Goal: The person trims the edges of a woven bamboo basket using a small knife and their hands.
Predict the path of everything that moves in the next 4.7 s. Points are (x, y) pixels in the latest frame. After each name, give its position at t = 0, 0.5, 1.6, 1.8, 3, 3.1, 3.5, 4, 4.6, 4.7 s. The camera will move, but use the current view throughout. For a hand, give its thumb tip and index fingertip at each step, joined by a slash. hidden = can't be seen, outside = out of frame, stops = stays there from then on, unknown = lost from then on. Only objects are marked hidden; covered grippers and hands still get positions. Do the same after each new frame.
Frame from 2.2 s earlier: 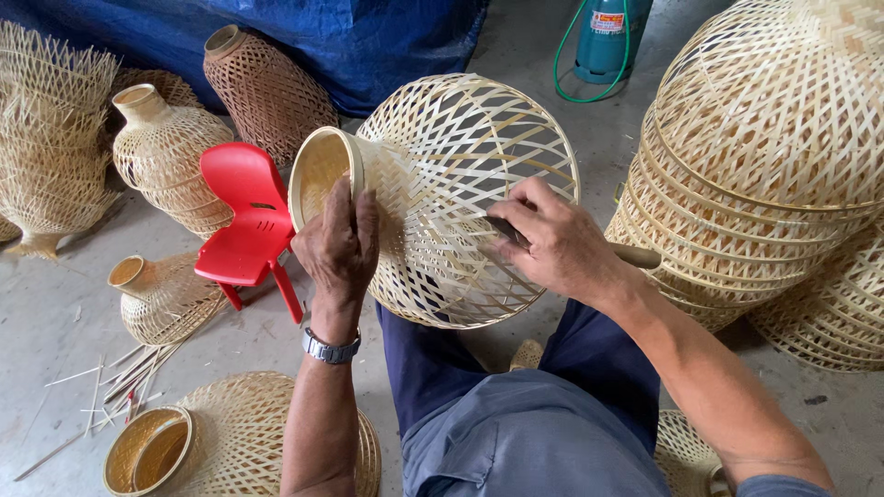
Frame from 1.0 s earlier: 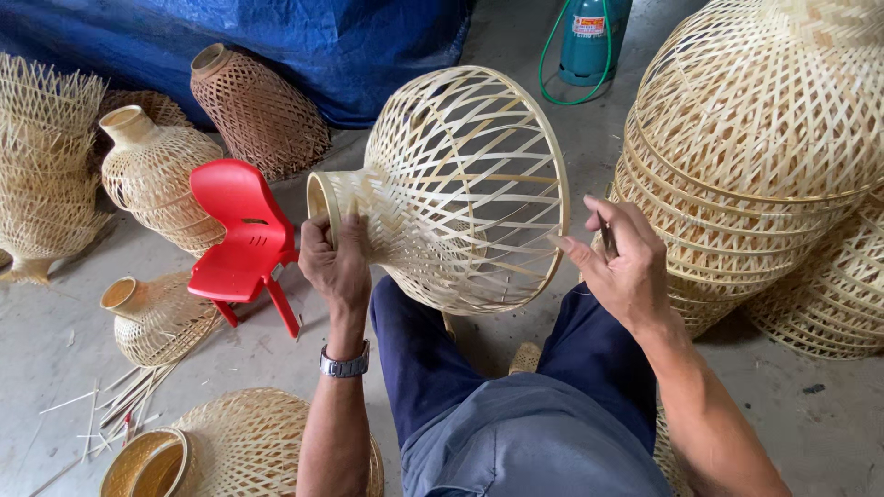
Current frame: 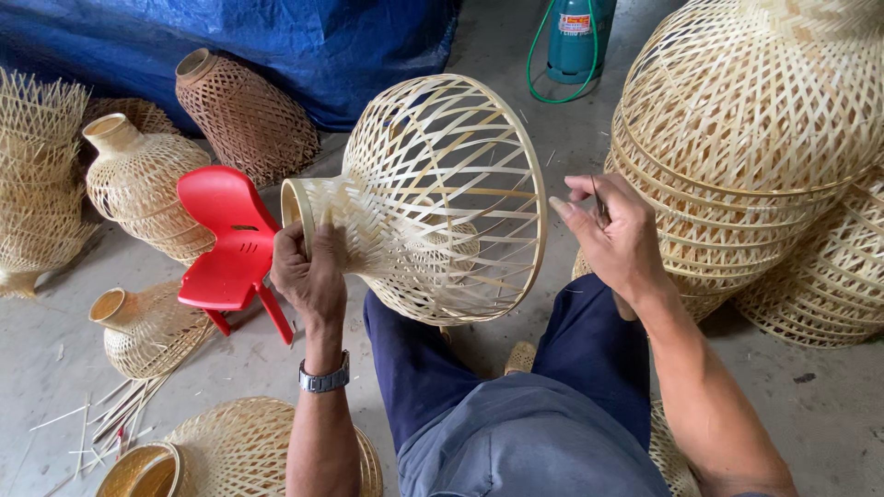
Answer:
bell-shaped woven bamboo basket: (425, 202) (432, 201) (437, 216) (428, 215) (409, 203) (405, 194) (416, 203) (416, 205) (409, 201) (409, 202)
small knife with wooden handle: (610, 248) (578, 251) (576, 231) (574, 239) (544, 247) (542, 244) (544, 246) (542, 251) (560, 249) (561, 243)
left hand: (325, 223)/(318, 228) (325, 231)/(321, 234) (333, 258)/(329, 259) (325, 260)/(321, 263) (317, 270)/(313, 273) (322, 258)/(324, 262) stops
right hand: (559, 205)/(567, 180) (532, 201)/(529, 172) (527, 216)/(546, 165) (529, 222)/(541, 163) (502, 231)/(502, 202) (498, 240)/(499, 210) (501, 217)/(504, 218) (505, 227)/(501, 215) (510, 231)/(512, 210) (503, 234)/(508, 214)

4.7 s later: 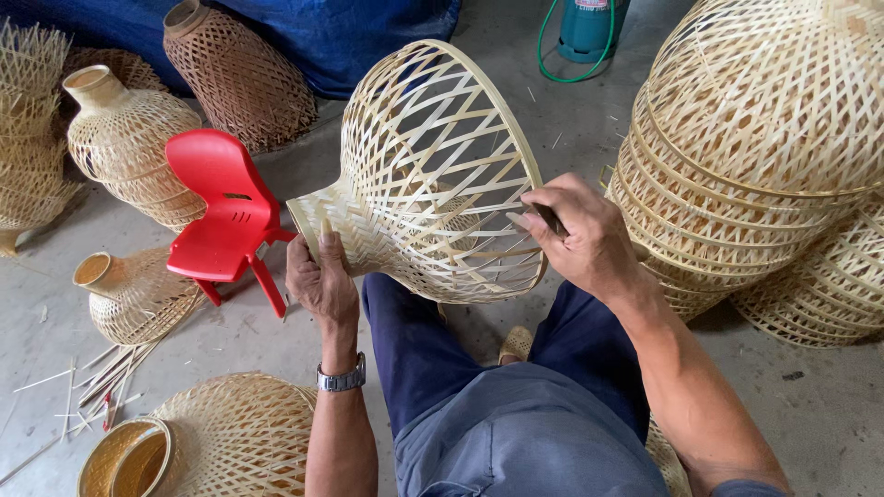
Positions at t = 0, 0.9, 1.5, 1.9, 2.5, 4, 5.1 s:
bell-shaped woven bamboo basket: (421, 179) (413, 174) (424, 156) (425, 164) (430, 168) (488, 165) (516, 202)
small knife with wooden handle: (583, 232) (572, 236) (586, 230) (598, 222) (563, 221) (631, 238) (643, 261)
left hand: (325, 233)/(326, 232) (319, 216)/(316, 213) (328, 214)/(321, 211) (333, 202)/(333, 201) (357, 195)/(346, 202) (385, 193)/(378, 195) (438, 211)/(432, 213)
right hand: (521, 219)/(528, 198) (501, 234)/(507, 215) (546, 205)/(542, 196) (545, 207)/(561, 171) (481, 227)/(473, 199) (580, 199)/(592, 183) (625, 214)/(613, 165)

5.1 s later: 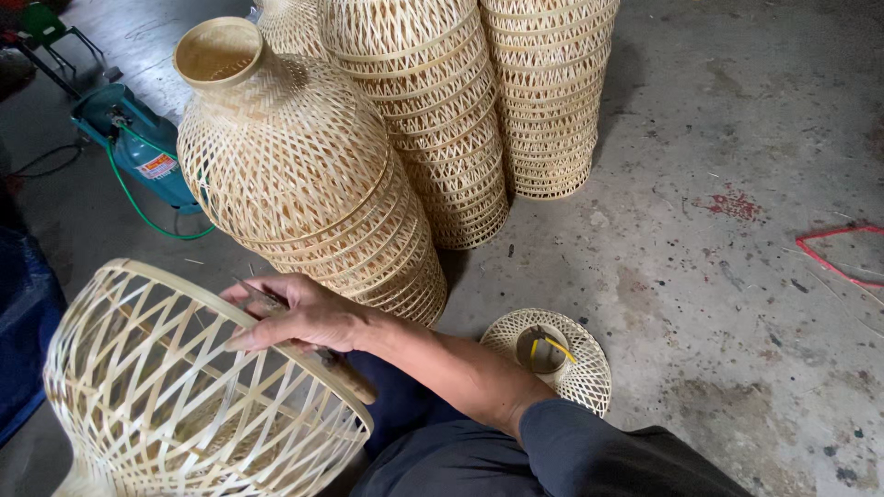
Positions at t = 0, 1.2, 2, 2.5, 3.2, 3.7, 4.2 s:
bell-shaped woven bamboo basket: (191, 393) (235, 398) (226, 411) (220, 416) stops
small knife with wooden handle: (309, 345) (315, 307) (315, 315) (314, 318) (312, 318) (317, 323) (320, 339)
left hand: (143, 463)/(147, 464) (154, 496)/outside (253, 408)/(179, 401) (243, 414)/(179, 405) (242, 411)/(186, 400) (223, 466)/(177, 467) (238, 475)/(195, 475)
right hand: (246, 343)/(217, 310) (278, 328)/(262, 289) (281, 338)/(264, 293) (275, 341)/(267, 283) (275, 352)/(268, 281) stops

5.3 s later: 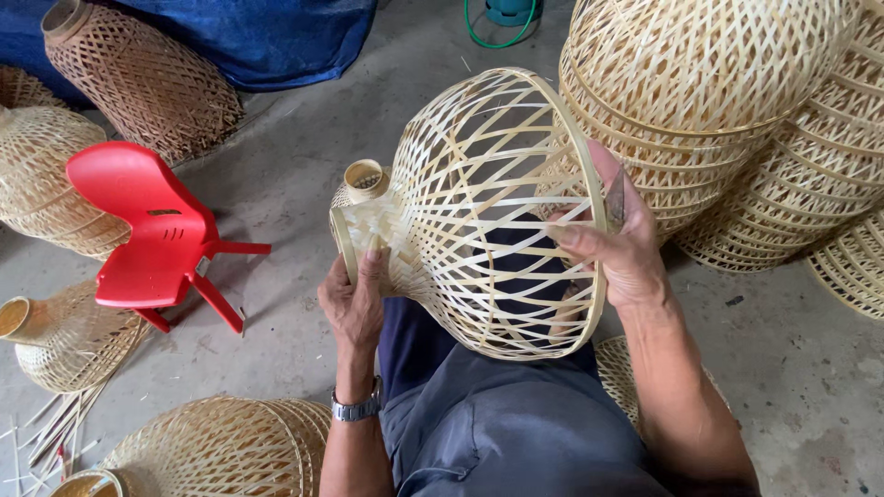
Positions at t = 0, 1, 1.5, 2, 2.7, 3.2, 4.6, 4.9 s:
bell-shaped woven bamboo basket: (481, 218) (453, 211) (458, 212) (438, 208) (441, 210) (434, 208) (436, 155) (440, 171)
small knife with wooden handle: (594, 248) (580, 239) (586, 232) (574, 253) (573, 252) (568, 247) (585, 282) (583, 286)
left hand: (373, 250)/(376, 241) (343, 261)/(345, 252) (352, 255)/(354, 246) (343, 251)/(342, 242) (369, 222)/(361, 237) (371, 212)/(356, 236) (353, 240)/(343, 232) (340, 221)/(344, 212)
right hand: (563, 235)/(588, 143) (556, 223)/(590, 143) (559, 213)/(588, 141) (537, 239)/(545, 173) (498, 262)/(483, 232) (488, 256)/(479, 238) (568, 240)/(562, 218) (546, 259)/(546, 233)

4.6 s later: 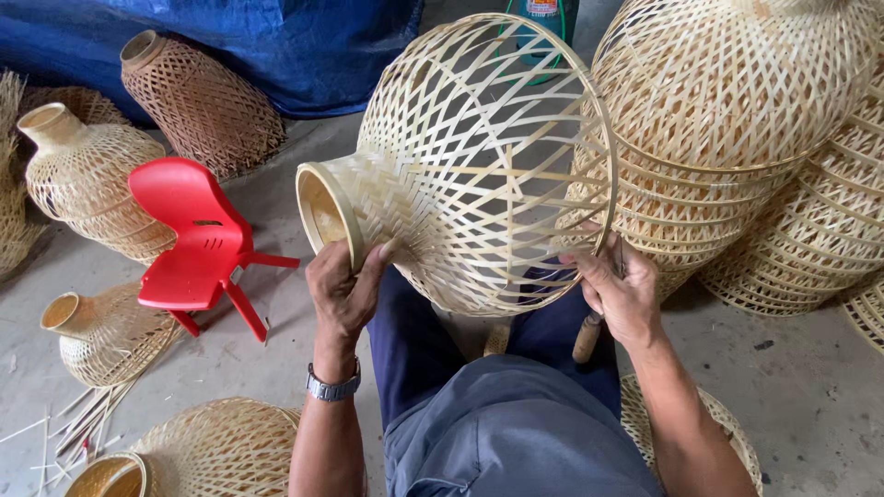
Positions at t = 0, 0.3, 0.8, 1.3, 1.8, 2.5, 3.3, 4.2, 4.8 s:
bell-shaped woven bamboo basket: (467, 171) (469, 186) (449, 185) (448, 199) (450, 203) (451, 211) stops
small knife with wooden handle: (601, 297) (599, 301) (601, 285) (614, 246) (599, 250) (586, 254) (576, 302) (559, 302) (553, 303)
left hand: (388, 242)/(379, 235) (375, 227)/(379, 220) (363, 192)/(369, 197) (420, 129)/(392, 148) (443, 118)/(405, 127) (456, 124)/(416, 134) (430, 122)/(396, 139) stops
right hand: (586, 256)/(580, 236) (564, 273)/(565, 250) (553, 279)/(560, 245) (526, 306)/(504, 235) (516, 310)/(498, 244) (510, 311)/(493, 248) (499, 294)/(519, 263) (494, 297)/(507, 267) (492, 295)/(506, 271)

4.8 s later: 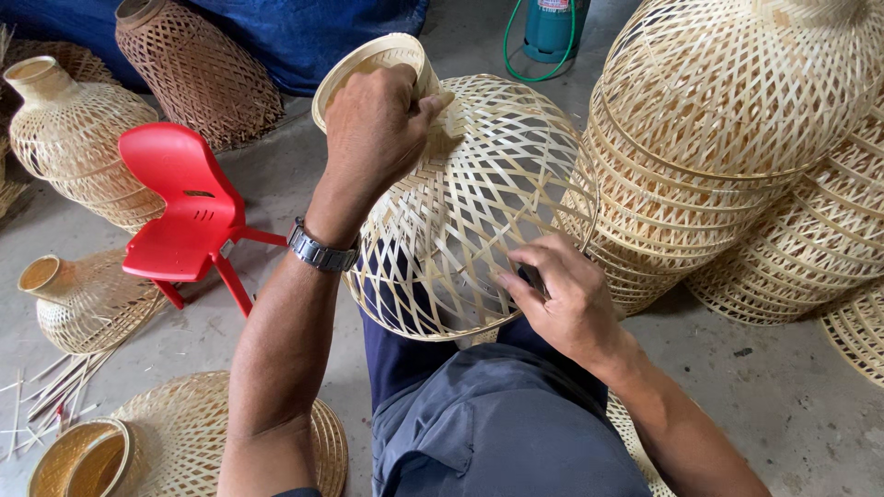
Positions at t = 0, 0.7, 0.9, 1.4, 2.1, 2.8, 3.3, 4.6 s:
small knife with wooden handle: (559, 290) (558, 301) (549, 302) (592, 271) (585, 270) (575, 282) (581, 271) (580, 268)
left hand: (444, 99)/(415, 115) (442, 96)/(410, 112) (442, 94)/(408, 111) (439, 103)/(404, 123) (432, 100)/(399, 123) (433, 100)/(397, 126) (438, 108)/(401, 130) (453, 109)/(418, 118)
right hand: (499, 279)/(516, 256) (496, 282)/(509, 265) (496, 282)/(507, 270) (538, 262)/(550, 230) (532, 258)/(545, 232) (510, 275)/(523, 251) (496, 312)/(501, 249) (494, 311)/(498, 247)

